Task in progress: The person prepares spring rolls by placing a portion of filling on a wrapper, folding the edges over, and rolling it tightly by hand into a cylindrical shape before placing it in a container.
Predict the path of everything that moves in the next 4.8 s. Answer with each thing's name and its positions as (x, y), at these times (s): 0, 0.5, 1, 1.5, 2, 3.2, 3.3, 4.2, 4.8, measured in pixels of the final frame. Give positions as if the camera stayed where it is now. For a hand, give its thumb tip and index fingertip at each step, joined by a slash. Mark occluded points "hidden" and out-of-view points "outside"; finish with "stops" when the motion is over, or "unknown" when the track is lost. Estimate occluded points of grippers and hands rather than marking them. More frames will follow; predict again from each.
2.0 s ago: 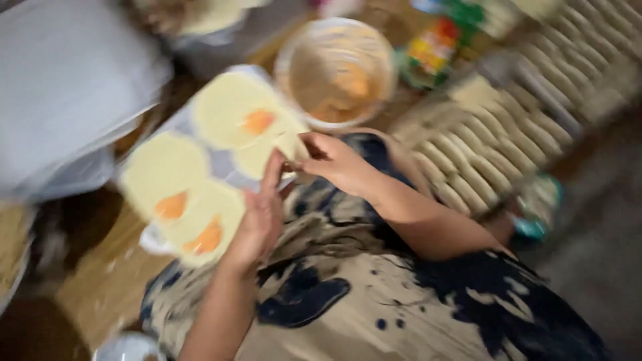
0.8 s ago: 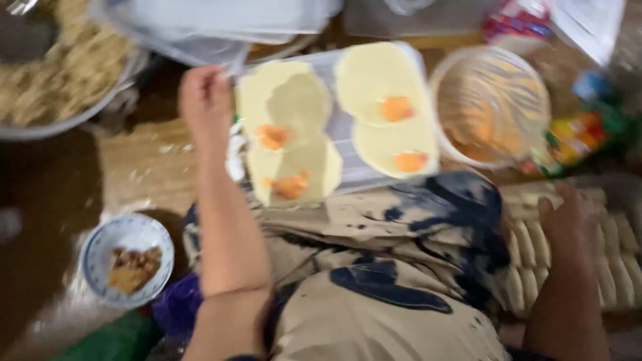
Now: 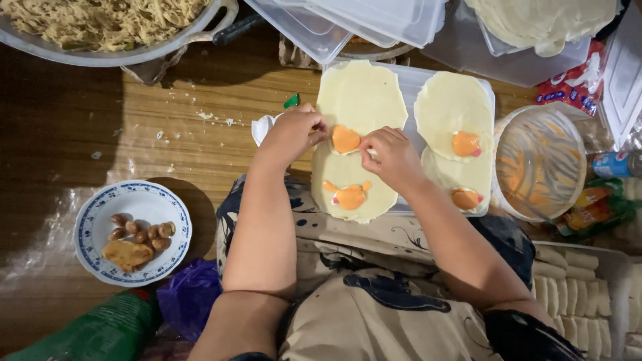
spring roll wrapper with orange filling: (360, 107) (359, 99) (361, 103) (360, 102) (356, 100) (374, 102) (375, 104) (367, 96) (366, 98)
left hand: (327, 139)/(321, 136) (323, 124)/(320, 124) (325, 121)/(320, 124) (325, 150)/(321, 135) (324, 110)/(322, 109) (357, 125)/(350, 123) (354, 130)/(348, 125) (339, 109)/(343, 99) (353, 123)/(351, 114)
right hand: (362, 152)/(364, 152) (366, 135)/(364, 126) (362, 154)/(370, 139) (364, 140)/(366, 141) (366, 111)/(362, 107) (397, 146)/(397, 140) (396, 145)/(397, 142) (366, 131)/(366, 127) (354, 135)/(360, 113)

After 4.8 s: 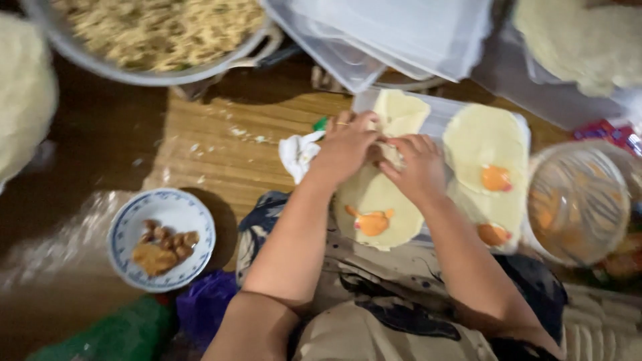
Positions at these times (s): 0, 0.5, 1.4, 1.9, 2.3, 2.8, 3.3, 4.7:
spring roll wrapper with orange filling: (395, 128) (398, 119) (414, 113) (419, 120) (410, 130) (408, 125) (424, 124) (519, 197)
left hand: (381, 153)/(379, 144) (387, 125)/(381, 115) (395, 116)/(402, 103) (404, 127)/(413, 109) (390, 143)/(397, 121) (398, 118)/(406, 114) (410, 105)/(429, 117) (503, 180)/(522, 186)
right hand: (382, 164)/(388, 143) (401, 138)/(403, 131) (410, 135)/(413, 111) (430, 127)/(432, 117) (418, 151)/(418, 131) (419, 125)/(418, 120) (418, 116)/(431, 86) (497, 230)/(563, 191)

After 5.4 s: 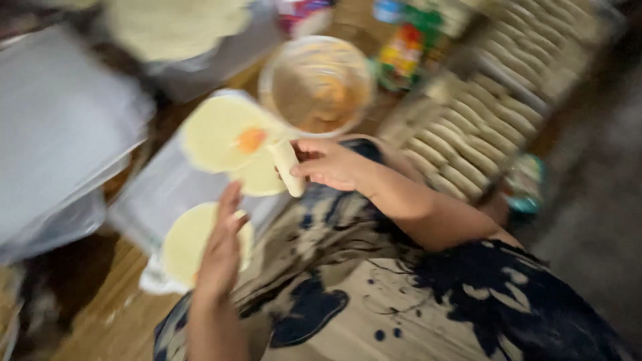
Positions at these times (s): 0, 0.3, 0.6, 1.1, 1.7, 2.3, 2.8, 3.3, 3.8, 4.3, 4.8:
spring roll wrapper with orange filling: (287, 167) (461, 104) (460, 120) hidden hidden hidden hidden hidden hidden hidden hidden
spring roll wrapper with orange filling: (225, 133) (225, 133) (225, 133) (225, 133) (211, 140) (212, 139) (208, 135) (207, 133) (209, 138) (216, 125) (211, 128)
left hand: (233, 215)/(236, 185) (210, 245)/(220, 229) (219, 246)/(224, 231) (219, 239)/(224, 232) (238, 173)/(233, 172) (230, 160)/(225, 161) (213, 154)/(213, 157) (210, 153)/(206, 154) (215, 177)/(211, 176) (227, 157)/(226, 145) (234, 154)/(217, 139)
right hand: (294, 172)/(279, 153) (453, 119)/(456, 118) (465, 128)/(461, 115) (455, 131)/(447, 120) (254, 146)/(255, 138) (251, 138)/(249, 133) (248, 140)/(247, 135) (231, 141)/(222, 138) (238, 127)/(217, 128) (243, 116)/(237, 114) (231, 136)/(216, 129)

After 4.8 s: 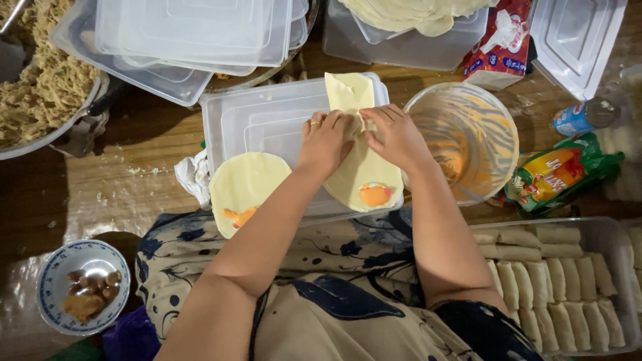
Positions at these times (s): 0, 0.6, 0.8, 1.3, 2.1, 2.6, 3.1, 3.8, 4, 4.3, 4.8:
spring roll wrapper with orange filling: (351, 105) (351, 103) (353, 101) (352, 99) (353, 70) (354, 89) (364, 76) (336, 207) (346, 243) (436, 246) (619, 293)
left hand: (350, 144)/(348, 120) (348, 140)/(351, 112) (354, 141)/(358, 119) (347, 119)/(341, 107) (340, 83)/(343, 80) (342, 111)/(342, 93) (353, 96)/(357, 59) (277, 155)/(347, 146) (261, 187)/(349, 175) (335, 251)/(413, 196) (249, 246)/(256, 216)
right hand: (368, 133)/(363, 118) (364, 126)/(359, 106) (380, 117)/(374, 102) (366, 123)/(368, 108) (369, 85)/(361, 80) (371, 104)/(367, 89) (367, 89)/(365, 65) (359, 291)/(352, 183) (349, 311)/(351, 207) (424, 240)/(431, 188) (582, 287)/(595, 275)

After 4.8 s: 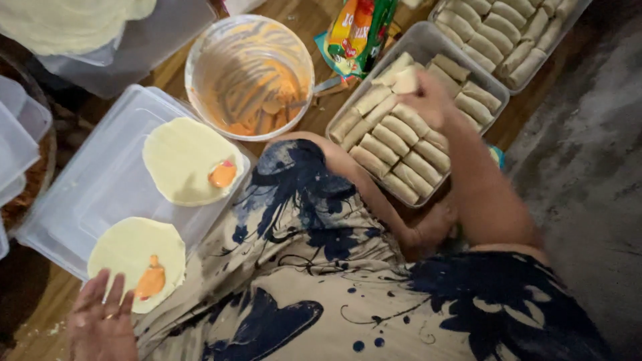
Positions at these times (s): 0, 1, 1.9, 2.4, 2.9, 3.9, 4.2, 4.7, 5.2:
spring roll wrapper with orange filling: (137, 262) (137, 262) (136, 248) (139, 245) (128, 251) (136, 245) stops
left hand: (90, 314)/(95, 285) (98, 318)/(81, 314) (118, 326)/(107, 324) (107, 319)/(98, 320) (113, 334)/(101, 331) (147, 305)/(118, 288) (140, 291)/(113, 280) (144, 298)/(120, 284) (131, 298)/(120, 285)
right hand: (397, 97)/(399, 80) (296, 106)/(287, 95) (131, 274)/(127, 271) (129, 268)/(125, 266) (96, 334)/(92, 332) (156, 254)/(153, 249) (140, 269)/(135, 266) (144, 274)/(121, 261) (140, 283)/(126, 272)

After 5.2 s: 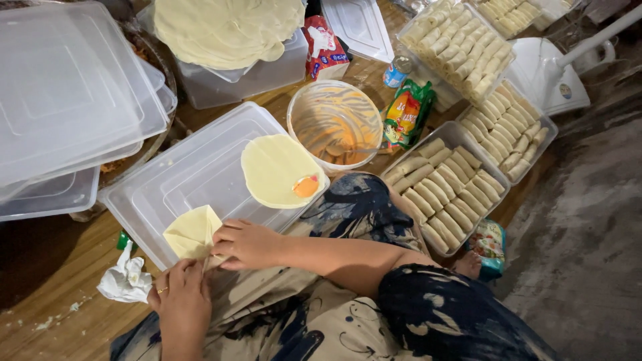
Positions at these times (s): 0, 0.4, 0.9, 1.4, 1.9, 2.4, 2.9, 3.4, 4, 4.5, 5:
spring roll wrapper with orange filling: (195, 237) (188, 239) (188, 239) (178, 225) (182, 222) (174, 226) (233, 231) (369, 173) (479, 161) (459, 168) hidden
left hand: (207, 280)/(202, 264) (202, 277)/(195, 261) (194, 267)/(180, 250) (173, 240)/(178, 233) (168, 237)/(162, 228) (188, 233)/(173, 219) (188, 241)/(226, 200) (299, 225)/(293, 208) (275, 248)/(274, 226) (262, 269)/(259, 245) (297, 230)/(288, 225)
right hand: (224, 266)/(214, 252) (217, 276)/(205, 254) (208, 248)/(205, 244) (201, 224)/(193, 224) (202, 214)/(192, 211) (186, 220)/(158, 190) (256, 273)/(224, 207) (369, 174)/(355, 157) (477, 165)/(494, 165) (465, 173)/(466, 178) (328, 189)/(326, 185)

